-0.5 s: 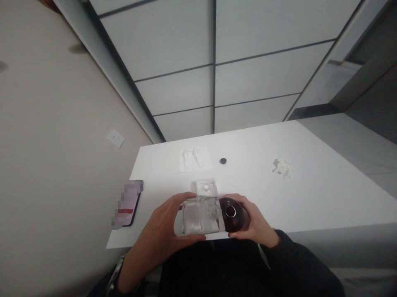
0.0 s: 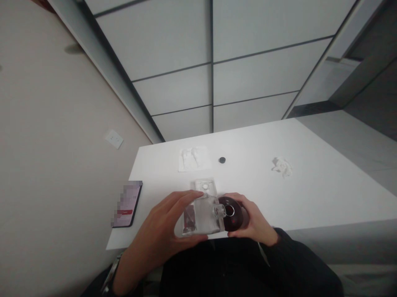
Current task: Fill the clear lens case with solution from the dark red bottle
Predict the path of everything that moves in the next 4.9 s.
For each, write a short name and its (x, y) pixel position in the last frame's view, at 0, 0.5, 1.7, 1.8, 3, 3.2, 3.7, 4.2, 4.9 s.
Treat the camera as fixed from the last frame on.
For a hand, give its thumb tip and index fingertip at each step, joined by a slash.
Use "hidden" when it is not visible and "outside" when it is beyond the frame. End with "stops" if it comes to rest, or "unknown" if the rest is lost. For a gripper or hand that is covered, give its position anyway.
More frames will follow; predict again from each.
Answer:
left hand: (200, 231)/(203, 196) (204, 230)/(209, 194) (206, 228)/(212, 191) stops

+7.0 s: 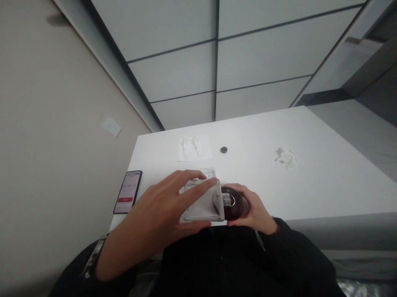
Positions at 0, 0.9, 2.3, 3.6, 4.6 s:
clear square glass bottle: (204, 201) (205, 201) (207, 201) (210, 200) (213, 198)
left hand: (200, 213)/(215, 181) (199, 214)/(217, 182) (200, 216)/(220, 186) (204, 214)/(224, 186) (205, 207)/(225, 187)

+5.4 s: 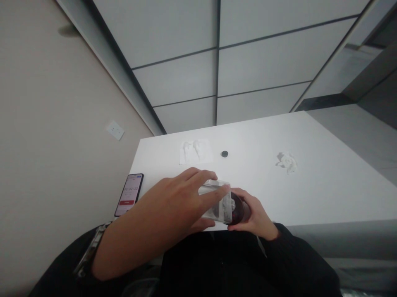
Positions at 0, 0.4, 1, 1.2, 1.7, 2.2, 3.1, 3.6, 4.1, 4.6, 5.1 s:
dark red round bottle: (239, 209) (240, 208) (242, 209) (241, 209) (242, 210) (243, 209) (244, 210) (245, 210) (247, 210) stops
clear square glass bottle: (215, 203) (217, 203) (221, 204) (221, 203) (225, 204) (226, 205) (225, 203) (229, 204) (232, 204) (234, 205) (237, 205)
left hand: (204, 219)/(225, 192) (204, 219)/(225, 192) (206, 215)/(228, 193) (207, 215)/(226, 193) (211, 204)/(227, 193) (213, 204)/(225, 195) (217, 221)/(229, 206) (224, 222)/(234, 204) (230, 225)/(234, 204) (233, 221)/(238, 206) (238, 222)/(240, 205)
right hand: (227, 232)/(226, 192) (226, 232)/(226, 191) (225, 231)/(225, 192) (226, 231)/(225, 192) (226, 232)/(225, 192) (226, 232)/(225, 191) (226, 231)/(225, 192) (225, 230)/(225, 191) (226, 230)/(225, 191) (224, 227)/(225, 191) (224, 224)/(225, 193)

